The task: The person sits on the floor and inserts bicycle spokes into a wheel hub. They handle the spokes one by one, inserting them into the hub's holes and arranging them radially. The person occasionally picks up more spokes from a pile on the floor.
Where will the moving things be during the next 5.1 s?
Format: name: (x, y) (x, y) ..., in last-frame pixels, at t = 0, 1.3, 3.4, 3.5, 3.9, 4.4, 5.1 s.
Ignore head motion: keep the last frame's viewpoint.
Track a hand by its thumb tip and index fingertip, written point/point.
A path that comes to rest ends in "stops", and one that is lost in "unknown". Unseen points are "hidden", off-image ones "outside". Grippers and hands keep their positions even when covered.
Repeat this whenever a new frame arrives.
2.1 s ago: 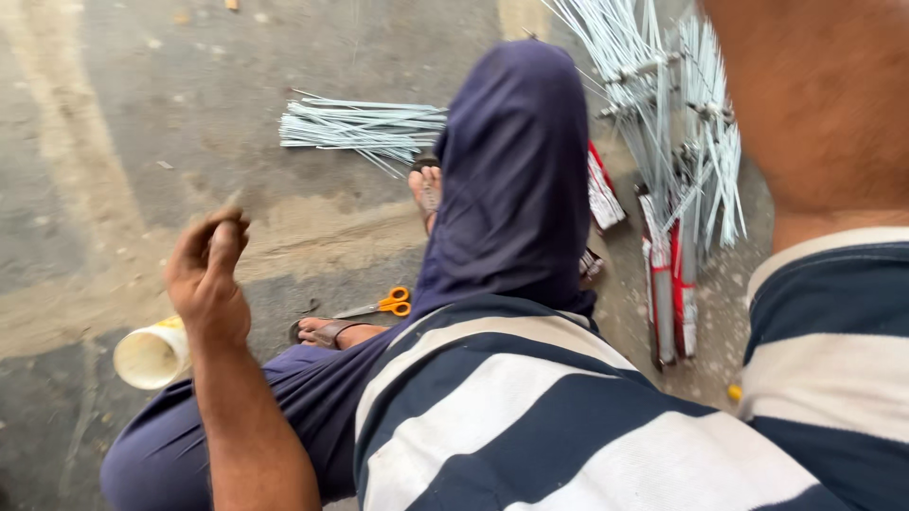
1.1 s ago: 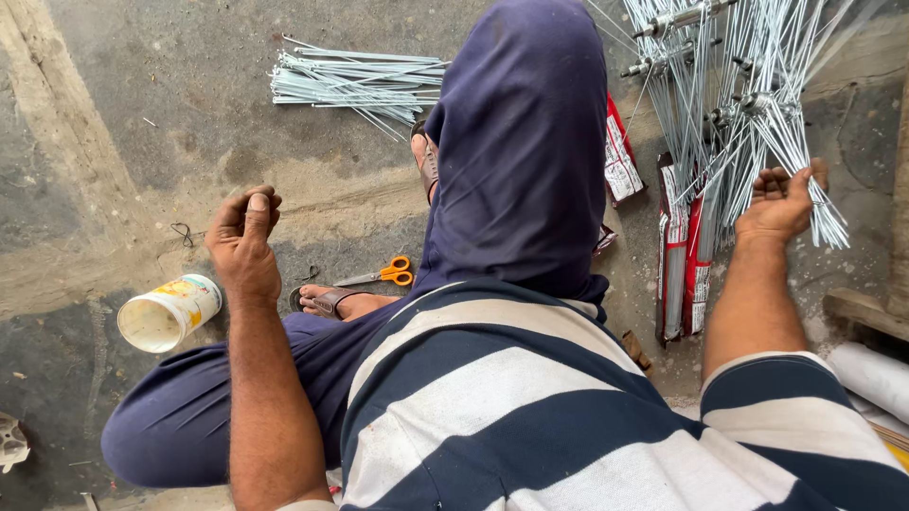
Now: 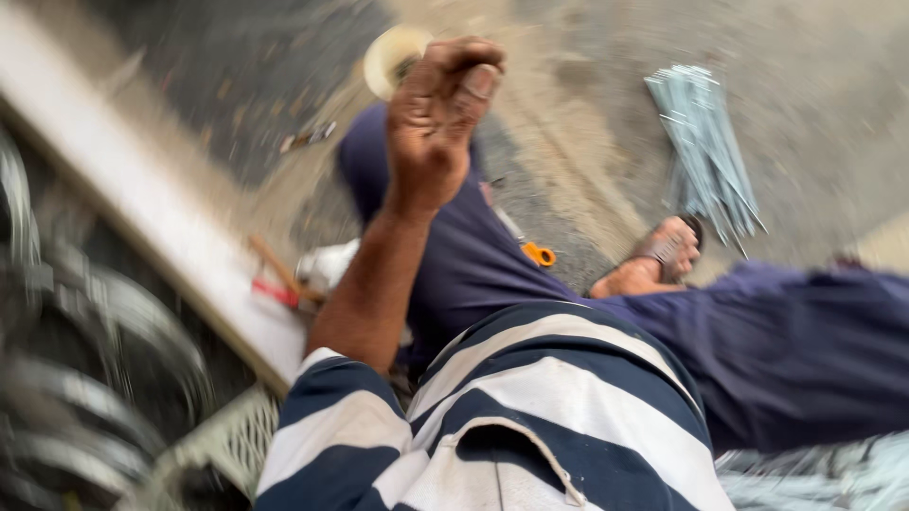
bare metal wheel hub: hidden hidden hidden hidden (563, 65) (734, 98) (716, 110)
pair of steel spokes: hidden hidden (750, 203) (748, 209) (858, 205) outside outside
left hand: (486, 80)/(492, 59) (543, 296)/(539, 288) unknown
right hand: (874, 329)/(858, 330) (804, 197)/(817, 210) (750, 212)/(738, 203) (747, 210)/(736, 201) (796, 218)/(786, 203) outside outside

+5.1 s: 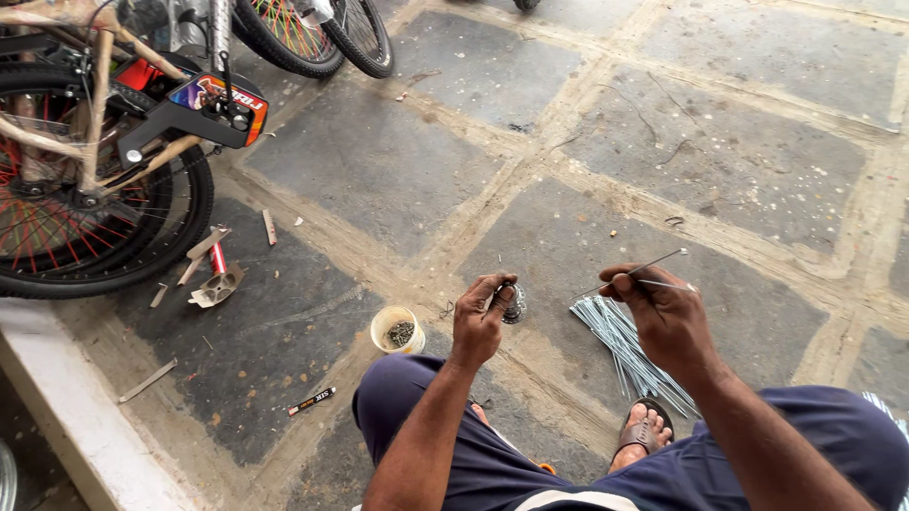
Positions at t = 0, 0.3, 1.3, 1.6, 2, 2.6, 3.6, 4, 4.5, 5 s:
bare metal wheel hub: (508, 301) (503, 297) (515, 295) (517, 299) (511, 296) (507, 295) (504, 291) (501, 276) (506, 268) (499, 278)
pair of steel spokes: (642, 274) (636, 259) (609, 232) (537, 270) (585, 293) (588, 330) hidden hidden hidden hidden
pile of loose steel spokes: (625, 348) (625, 348) (625, 348) (625, 348) (625, 348) (625, 348) (625, 348) (613, 340) (601, 351) (607, 338)
left hand: (511, 288)/(515, 278) (507, 285)/(512, 276) (521, 286)/(524, 274) (522, 289)/(526, 276) (514, 288)/(519, 274) (508, 285)/(515, 273) (506, 284)/(513, 270) (494, 274)/(500, 261) stops
right hand: (620, 282)/(605, 281) (617, 275)/(603, 274) (577, 241)/(576, 249) (536, 256)/(533, 258) (560, 305)/(554, 304) (568, 330)/(564, 333) (586, 289)/(588, 278) (638, 357)/(652, 351) (633, 375)/(634, 370) (642, 355)/(651, 357)

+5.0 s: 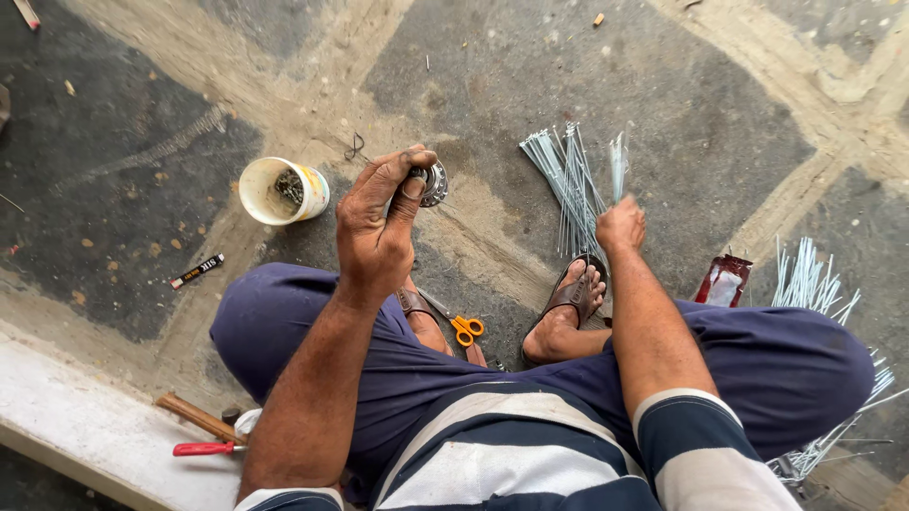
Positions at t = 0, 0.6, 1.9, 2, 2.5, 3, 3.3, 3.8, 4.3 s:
bare metal wheel hub: (428, 182) (413, 209) (406, 220) (405, 224) (427, 222) (421, 226) (427, 223) (422, 229) (444, 217)
handful of steel spokes: (619, 177) (555, 173) (533, 201) (556, 193) (908, 236) outside (870, 345) (900, 332) (713, 258)
left hand: (419, 180)/(428, 157) (402, 197)/(411, 176) (389, 196)/(403, 181) (390, 197)/(405, 182) (416, 199)/(432, 186) (414, 204)/(430, 190) (420, 200)/(436, 189) (414, 205)/(429, 192) (443, 198)/(459, 182)
right hand: (611, 207)/(620, 207) (540, 180)/(532, 184) (516, 205)/(512, 203) (546, 185)/(539, 178) (860, 241)/(864, 205) outside outside outside (662, 250)/(652, 246)

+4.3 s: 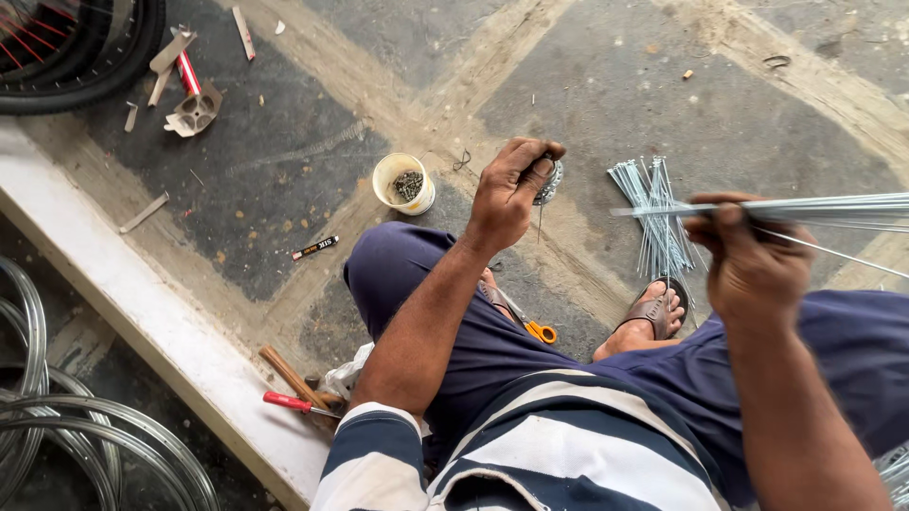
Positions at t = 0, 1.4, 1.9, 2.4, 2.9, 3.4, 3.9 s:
handful of steel spokes: (781, 209) (627, 211) (676, 159) (691, 155) (669, 129) (643, 141) (632, 149)
right hand: (734, 205)/(725, 203) (589, 196)/(582, 180) (628, 191)/(617, 201) (624, 181)/(621, 176) (603, 156)/(596, 160) (575, 167)/(573, 166) (570, 176)/(571, 172)

